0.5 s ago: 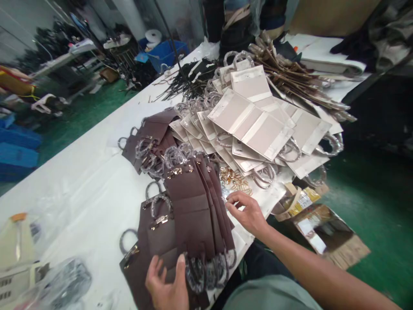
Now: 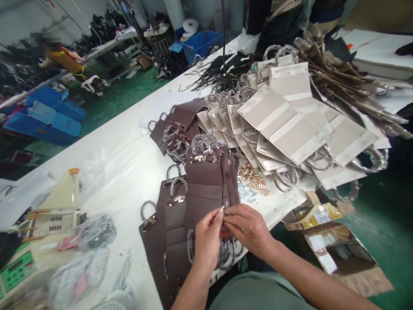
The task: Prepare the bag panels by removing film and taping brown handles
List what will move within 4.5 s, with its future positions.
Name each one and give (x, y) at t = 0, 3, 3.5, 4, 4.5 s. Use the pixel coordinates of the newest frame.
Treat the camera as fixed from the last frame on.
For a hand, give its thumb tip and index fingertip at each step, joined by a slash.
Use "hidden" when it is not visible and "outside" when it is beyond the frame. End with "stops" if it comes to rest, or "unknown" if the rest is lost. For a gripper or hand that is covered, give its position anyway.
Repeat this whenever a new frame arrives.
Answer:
small white tape piece: (223, 208) hidden outside outside outside

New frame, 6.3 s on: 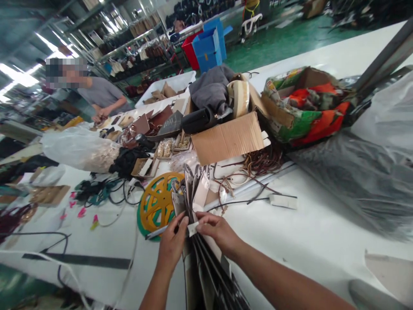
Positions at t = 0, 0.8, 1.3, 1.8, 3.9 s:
small white tape piece: (193, 228) (188, 228) (212, 183) hidden hidden
stack of brown bag panels with beige backs: (203, 254) (201, 232) (195, 229) (192, 227) (196, 230)
left hand: (188, 217)/(187, 212) (185, 207)/(185, 212) (181, 209)/(182, 215) (181, 210)/(182, 217) (223, 242)/(224, 244)
right hand: (196, 229)/(199, 229) (190, 229)/(192, 229) (215, 181)/(214, 183) (207, 188)/(205, 189) unknown

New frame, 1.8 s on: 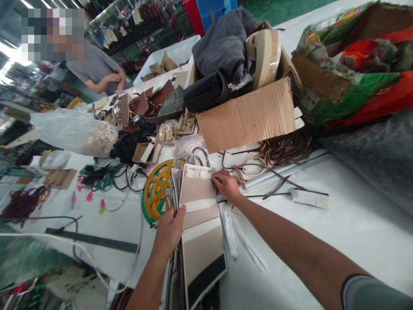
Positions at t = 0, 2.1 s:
stack of brown bag panels with beige backs: (199, 234) (219, 213)
left hand: (184, 207)/(186, 214) (238, 251)/(237, 250)

